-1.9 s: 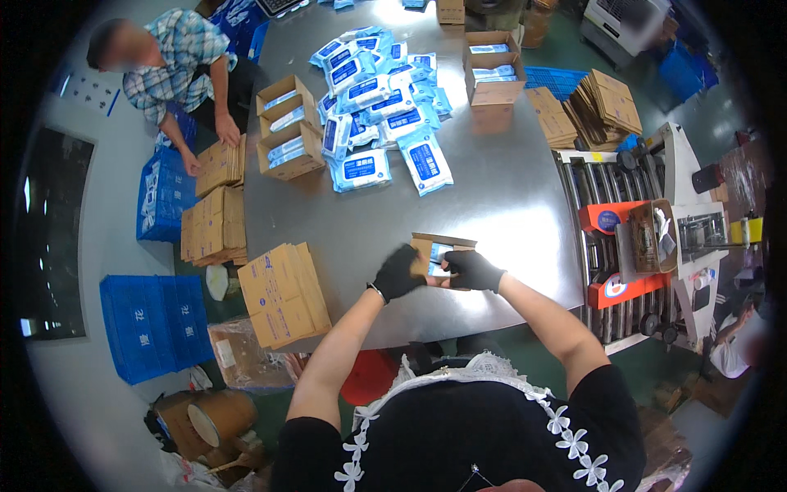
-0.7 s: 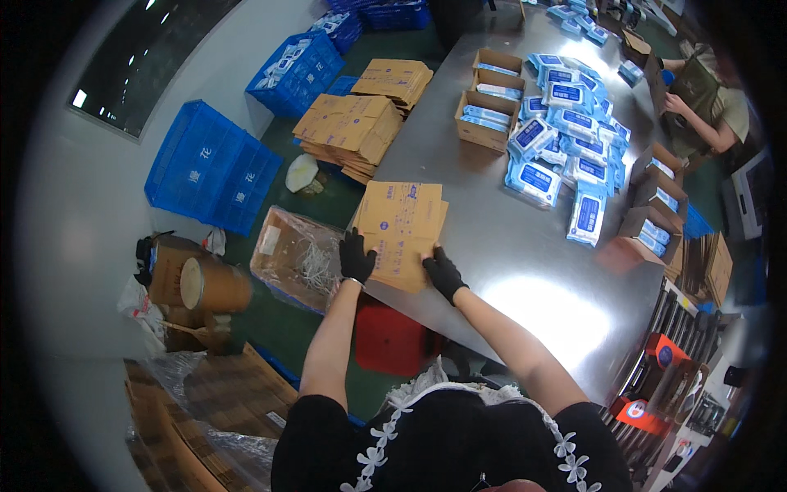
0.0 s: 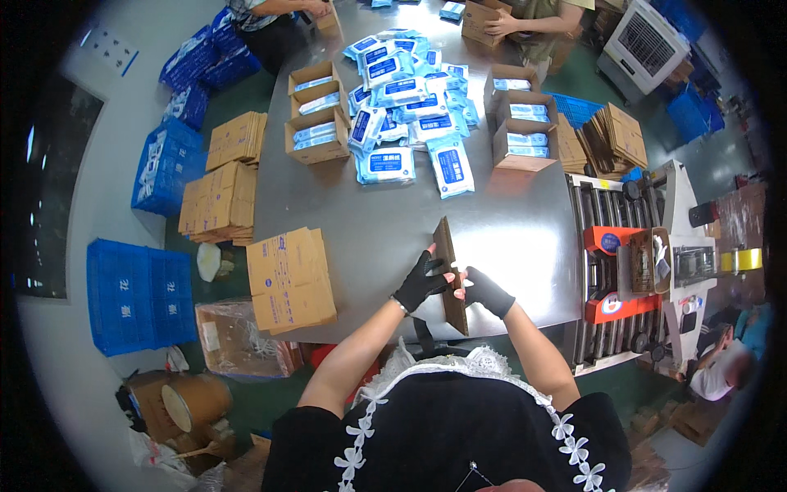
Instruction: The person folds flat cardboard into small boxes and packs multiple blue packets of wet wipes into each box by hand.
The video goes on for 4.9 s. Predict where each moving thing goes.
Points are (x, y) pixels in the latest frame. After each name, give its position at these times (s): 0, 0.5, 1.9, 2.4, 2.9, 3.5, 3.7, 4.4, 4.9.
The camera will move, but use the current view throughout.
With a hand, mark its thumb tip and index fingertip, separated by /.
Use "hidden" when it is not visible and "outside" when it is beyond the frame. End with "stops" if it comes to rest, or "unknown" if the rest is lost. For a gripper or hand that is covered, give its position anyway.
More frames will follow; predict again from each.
small cardboard box: (450, 276) (454, 300) (485, 280) (456, 231) (416, 259) (421, 253) (421, 256) (461, 266) (478, 248)
pair of blue wet wipe packets: (450, 167) (450, 167) (450, 167) (450, 167) (450, 167) (370, 130) (374, 131) (454, 264) hidden
left hand: (449, 275)/(434, 246) (450, 293)/(452, 277) (472, 304)/(485, 270) (434, 264)/(421, 236) (385, 263)/(380, 254) (404, 262)/(395, 249) (402, 256)/(396, 244) (431, 261)/(426, 252) (450, 255)/(438, 233)
right hand: (455, 289)/(456, 275) (448, 279)/(457, 256) (485, 269)/(499, 254) (471, 256)/(476, 239) (426, 220)/(428, 215) (369, 131)/(394, 125) (376, 125)/(392, 119) (466, 292)/(468, 268) (459, 256)/(463, 245)

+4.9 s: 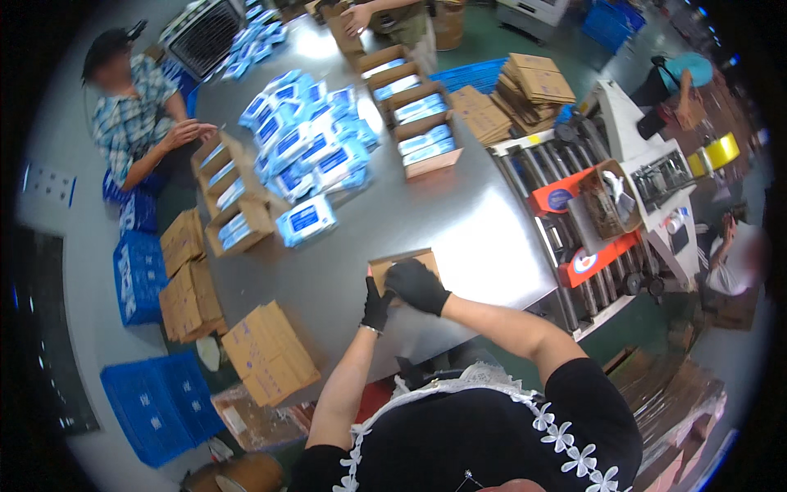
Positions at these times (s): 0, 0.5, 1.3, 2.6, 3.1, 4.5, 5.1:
small cardboard box: (405, 274) (545, 236) hidden hidden hidden hidden hidden
small cardboard box: (269, 354) (269, 354) (307, 342) (381, 293) (349, 303) (364, 294) (373, 296)
pair of blue wet wipe packets: hidden hidden hidden hidden hidden (372, 307) (379, 282)
left hand: (392, 284)/(375, 265) (461, 305)/(459, 276) (323, 368)/(293, 366) (393, 315)/(362, 287) (339, 304)/(334, 298) (352, 296)/(348, 290) (357, 306)/(342, 298)
right hand: (394, 286)/(393, 274) (543, 233)/(538, 222) (330, 341)/(328, 333) (407, 244)/(406, 247) (356, 320)/(352, 310) (375, 303)/(349, 273) (408, 309)/(409, 280)

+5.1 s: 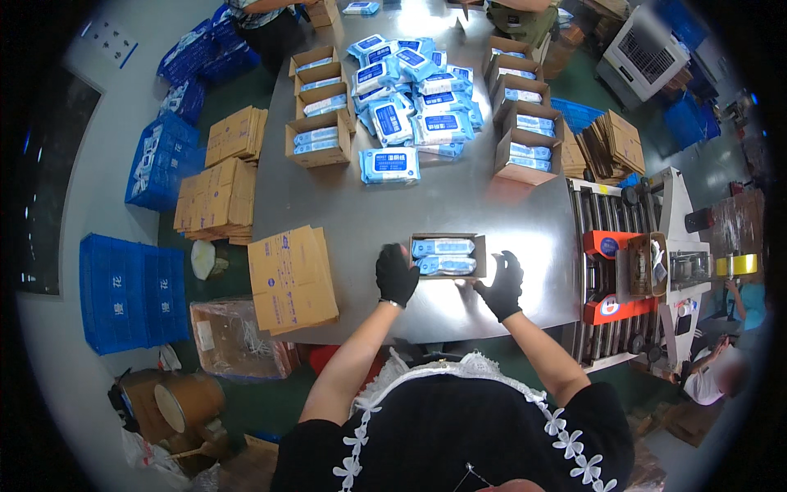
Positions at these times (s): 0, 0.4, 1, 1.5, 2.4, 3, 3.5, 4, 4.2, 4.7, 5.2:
small cardboard box: (448, 257) (450, 245) (597, 284) (609, 282) hidden hidden hidden hidden hidden hidden hidden
small cardboard box: (291, 279) (291, 279) (291, 279) (291, 279) (432, 275) (452, 255) (465, 247) (413, 256) (410, 268) (419, 269) (421, 270)
pair of blue wet wipe packets: (390, 122) (390, 122) (390, 122) (390, 122) (390, 122) (390, 122) (390, 122) (390, 122) (390, 122) (380, 124) (388, 189)
left hand: (416, 263)/(405, 249) (441, 257)/(422, 229) (504, 281)/(503, 260) (320, 298)/(300, 288) (431, 274)/(417, 256) (440, 239)/(436, 220) (448, 280)/(427, 234) (382, 246)/(380, 250) (385, 265)/(382, 263) (391, 278)/(388, 269) (387, 267)/(383, 258)
right hand: (467, 284)/(480, 257) (456, 266)/(459, 255) (558, 292)/(558, 276) (559, 277)/(561, 257) (434, 285)/(440, 282) (457, 265)/(461, 259) (483, 245)/(477, 238) (394, 278)/(398, 269) (384, 251)/(384, 242) (379, 127)/(385, 126) (396, 207)/(395, 177)

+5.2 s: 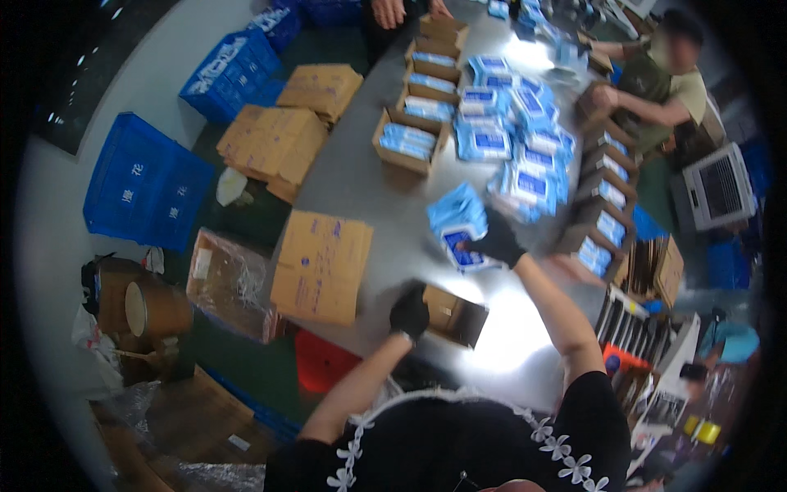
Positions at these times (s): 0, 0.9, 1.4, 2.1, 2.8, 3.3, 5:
small cardboard box: (453, 316) (481, 347) (513, 328) (604, 394) hidden hidden hidden
small cardboard box: (320, 267) (320, 267) (320, 267) (320, 267) (374, 296) (445, 342) (441, 318)
pair of blue wet wipe packets: (460, 226) (478, 334) hidden hidden hidden hidden hidden
left hand: (423, 298)/(421, 286) (462, 347)/(466, 334) (493, 318)/(484, 291) (388, 308)/(380, 284) (363, 326)/(339, 300) (443, 337)/(439, 304) (415, 308)/(410, 297)
right hand: (461, 250)/(472, 218) (465, 370)/(479, 359) (521, 330)/(534, 317) (566, 379)/(583, 368) (405, 323)/(408, 313) (447, 353)/(452, 348) (478, 257)/(477, 257)

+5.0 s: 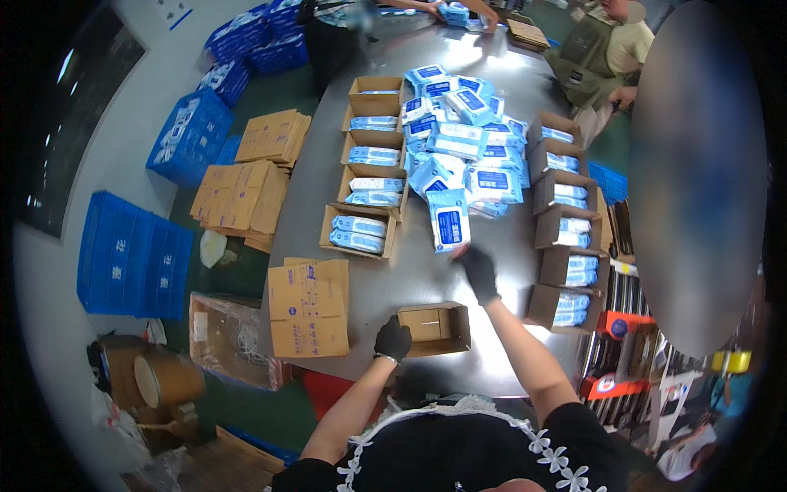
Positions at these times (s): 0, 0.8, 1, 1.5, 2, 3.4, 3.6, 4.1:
small cardboard box: (433, 330) (444, 332) (450, 338) (474, 337) (477, 327) hidden hidden hidden
small cardboard box: (309, 307) (309, 307) (309, 307) (309, 307) (309, 307) (309, 307) (318, 305) (436, 347)
pair of blue wet wipe packets: (449, 223) (451, 225) (459, 318) (470, 324) (470, 324) hidden hidden hidden
left hand: (406, 325)/(401, 317) (418, 326)/(414, 314) (441, 321)/(438, 312) (446, 319)/(436, 310) (459, 326)/(445, 298) (291, 320)/(264, 307) (313, 333)/(285, 317) (447, 341)/(437, 321)
right hand: (452, 264)/(452, 264) (447, 245)/(458, 220) (470, 342)/(474, 304) (488, 338)/(497, 325) (466, 330)/(472, 319) (402, 359)/(400, 344) (353, 315)/(360, 310) (437, 355)/(445, 353)

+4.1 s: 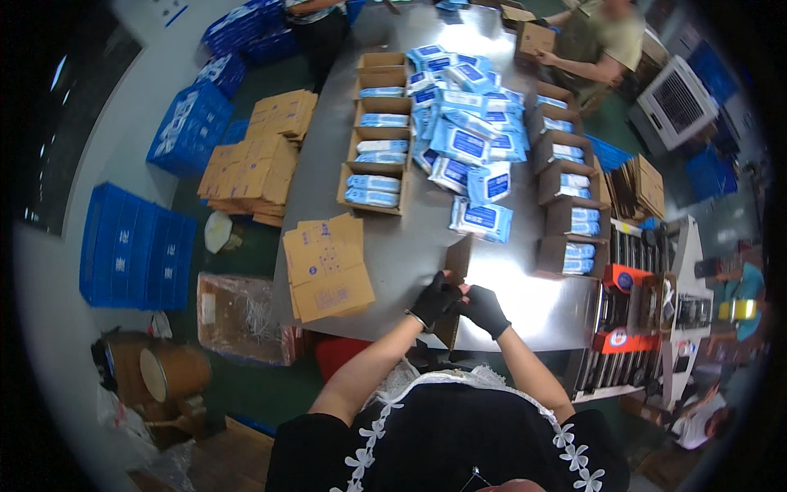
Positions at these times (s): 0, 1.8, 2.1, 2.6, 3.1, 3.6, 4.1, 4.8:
small cardboard box: (454, 293) (450, 287) (447, 286) (459, 290) (485, 296) (488, 292) (514, 309) (623, 309)
small cardboard box with wipes: (573, 258) (573, 258) (573, 258) (573, 258) (573, 258) (573, 258) (573, 258) (550, 278)
pair of blue wet wipe packets: (491, 184) (491, 186) (486, 187) (484, 215) (487, 290) (487, 284) hidden hidden
left hand: (464, 288)/(451, 273) (417, 285)/(412, 280) (416, 291)/(410, 281) (428, 282)/(420, 271) (467, 274)/(467, 270) (476, 313)/(477, 293) (485, 311)/(481, 281) (527, 280)/(524, 280)
right hand: (454, 304)/(462, 302) (483, 208)/(480, 183) (495, 205)/(486, 181) (483, 243)/(493, 216) (477, 309)/(480, 278) (484, 320)/(490, 307) (484, 308)/(495, 287) (555, 302)/(564, 286)

